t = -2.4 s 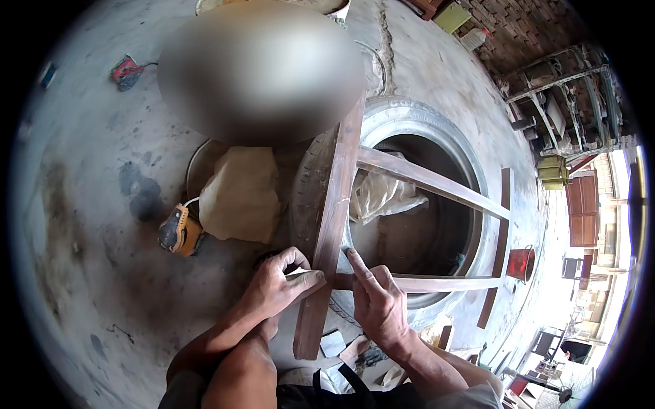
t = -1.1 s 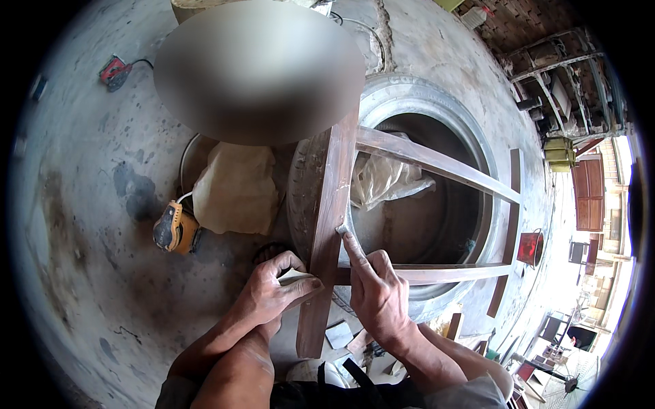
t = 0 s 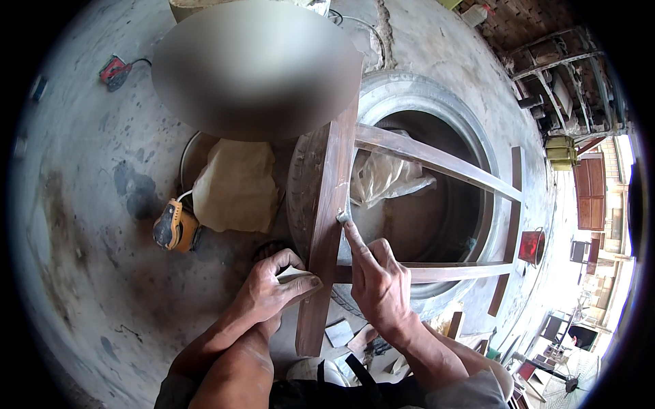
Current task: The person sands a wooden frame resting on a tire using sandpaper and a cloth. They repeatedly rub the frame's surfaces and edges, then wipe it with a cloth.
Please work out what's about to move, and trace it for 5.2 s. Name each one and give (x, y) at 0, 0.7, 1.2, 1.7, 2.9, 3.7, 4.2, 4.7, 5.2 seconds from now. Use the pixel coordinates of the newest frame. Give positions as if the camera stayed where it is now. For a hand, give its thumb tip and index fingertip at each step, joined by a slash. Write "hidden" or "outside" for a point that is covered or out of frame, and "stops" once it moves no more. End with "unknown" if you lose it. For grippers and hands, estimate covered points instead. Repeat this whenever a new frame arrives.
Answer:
yellow-handled scraper knife: (344, 220) (343, 226) (342, 222) (340, 218) (418, 204) (436, 214) stops
folded sandpaper sheet: (292, 274) (291, 275) (290, 273) (291, 274) (297, 246) (304, 220) (317, 202) (314, 199) (306, 199)
left hand: (319, 283)/(300, 278) (317, 284)/(300, 278) (317, 283)/(300, 278) (317, 283)/(300, 277) (317, 244)/(304, 240) (326, 206)/(312, 213) (329, 203)/(314, 211) (335, 187)/(315, 194) (322, 192)/(307, 198)
right hand: (359, 262)/(352, 223) (361, 268)/(351, 229) (361, 267)/(349, 226) (359, 263)/(348, 220) (431, 233)/(431, 204) (437, 230)/(442, 208) stops

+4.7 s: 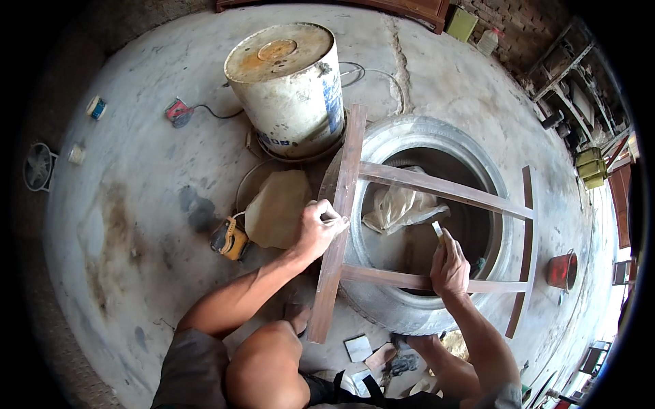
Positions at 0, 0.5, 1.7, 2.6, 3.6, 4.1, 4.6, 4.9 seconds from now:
yellow-handled scraper knife: (439, 232) (438, 232) (434, 243) (430, 245) (433, 247) (433, 247) (433, 247) (440, 236)
folded sandpaper sheet: (332, 220) (327, 221) (344, 131) (341, 112) (351, 120) (355, 110) (343, 166) (337, 211)
left hand: (348, 212)/(332, 216) (340, 216)/(327, 219) (351, 127)/(336, 122) (350, 111)/(341, 111) (357, 125)/(350, 126) (364, 110)/(355, 113) (352, 160)/(339, 161) (345, 199)/(328, 200)
right hand: (442, 247)/(444, 230) (441, 248)/(443, 230) (435, 255)/(436, 238) (434, 257)/(435, 240) (437, 258)/(438, 240) (435, 257)/(437, 240) (437, 257)/(438, 239) (439, 249)/(441, 234)

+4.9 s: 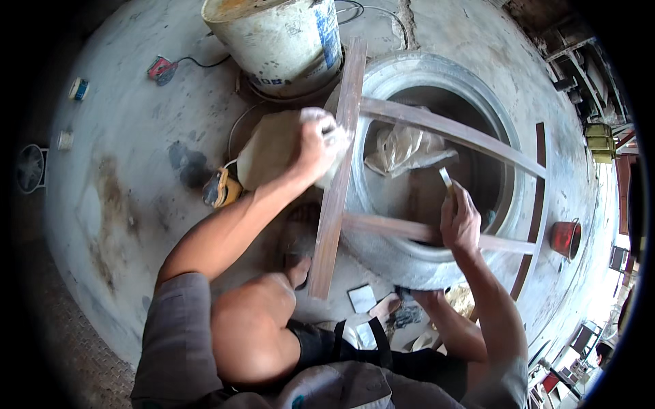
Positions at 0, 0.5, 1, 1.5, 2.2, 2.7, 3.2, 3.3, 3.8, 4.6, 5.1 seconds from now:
yellow-handled scraper knife: (448, 182) (381, 246) (318, 296) stops
folded sandpaper sheet: (335, 151) (341, 313) (385, 255) (364, 227) (334, 279) (363, 244) (336, 273) (358, 252) (333, 283) (361, 231) (453, 224)
left hand: (344, 138)/(324, 139) (372, 270)/(364, 244) (378, 227)/(382, 197) (328, 219)/(314, 211) (312, 201)/(295, 194) (326, 201)/(308, 196) (331, 199)/(306, 201) (337, 201)/(311, 202) (335, 195)/(312, 190) (336, 239)/(330, 205) (338, 194)/(333, 165)
right hand: (449, 198)/(450, 181) (368, 294)/(369, 288) (388, 293)/(384, 281) (386, 221)/(359, 203) (354, 281)/(333, 272) (359, 271)/(334, 257) (351, 282)/(325, 269) (354, 277)/(330, 260) (350, 291)/(327, 276) (367, 249)/(370, 217) (437, 250)/(454, 224)

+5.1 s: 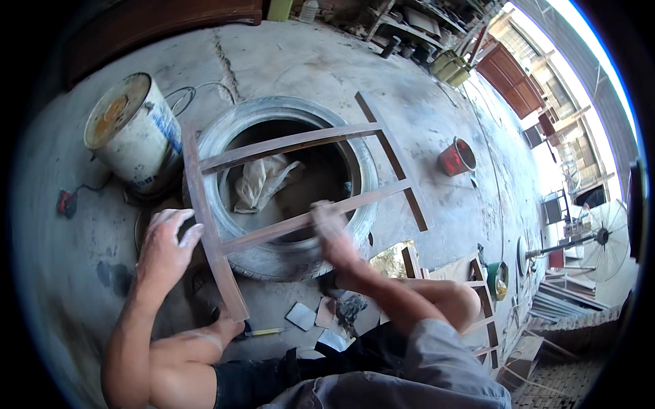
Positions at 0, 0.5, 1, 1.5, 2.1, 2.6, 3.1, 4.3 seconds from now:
folded sandpaper sheet: (322, 212) (403, 192) (351, 206) (350, 209) (360, 207) (357, 156) (383, 155) (393, 194)
left hand: (202, 227)/(192, 211) (210, 214)/(198, 186) (205, 218)/(192, 187) (201, 218)/(187, 187) (206, 217)/(192, 186) unknown
right hand: (325, 238)/(322, 210) (385, 206)/(389, 188) (348, 226)/(349, 201) (348, 227)/(347, 203) (363, 222)/(362, 202) (343, 170)/(356, 148) (373, 174)/(379, 151) (391, 211)/(384, 197)

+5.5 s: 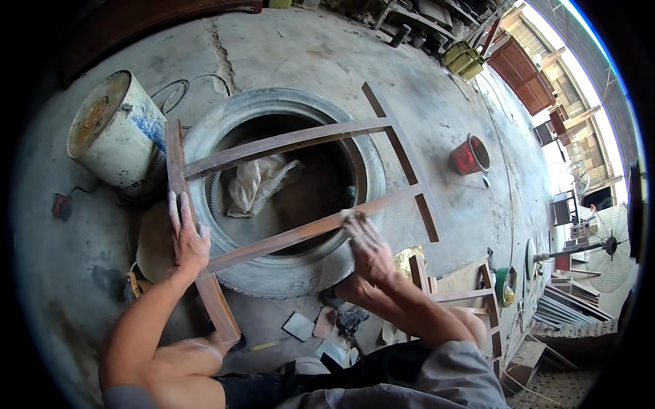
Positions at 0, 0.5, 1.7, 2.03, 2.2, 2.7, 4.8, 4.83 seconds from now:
folded sandpaper sheet: (351, 219) (390, 164) (351, 134) (340, 138) (338, 136) (342, 114) hidden hidden
right hand: (358, 244)/(352, 220) (384, 178)/(382, 162) (350, 150)/(351, 132) (334, 158)/(334, 136) (346, 153)/(343, 134) (332, 125)/(336, 108) (280, 348)/(272, 339) (280, 348)/(273, 339)

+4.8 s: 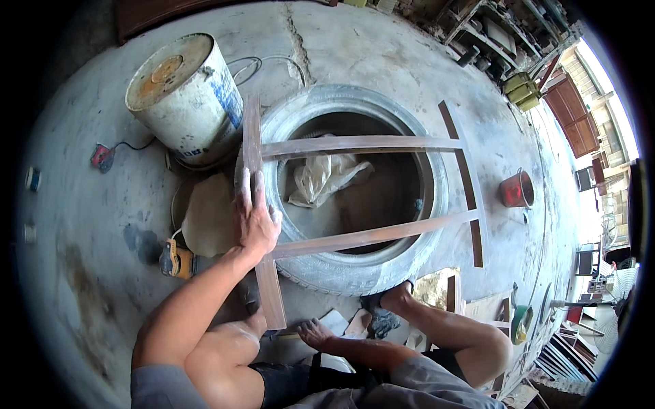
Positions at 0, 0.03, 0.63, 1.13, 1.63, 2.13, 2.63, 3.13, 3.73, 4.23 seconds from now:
yellow-handled scraper knife: (291, 336) (291, 336) (291, 336) (291, 336) (347, 298) (435, 219) (471, 158) (455, 145) (452, 150) (447, 151)
left hand: (272, 211)/(257, 172) (272, 211)/(256, 173) (274, 209)/(258, 172) (269, 210)/(257, 172) (269, 209)/(255, 172) (266, 210)/(252, 172) (266, 159)/(270, 143) (266, 160)/(269, 146) stops
right hand: (306, 339)/(300, 329) (306, 339)/(301, 329) (299, 332)/(301, 327) (304, 336)/(305, 330) (322, 352)/(316, 345) (431, 241)/(428, 237) (462, 181)/(464, 166) (461, 164)/(453, 142) (457, 166)/(448, 149) (454, 167)/(445, 149)

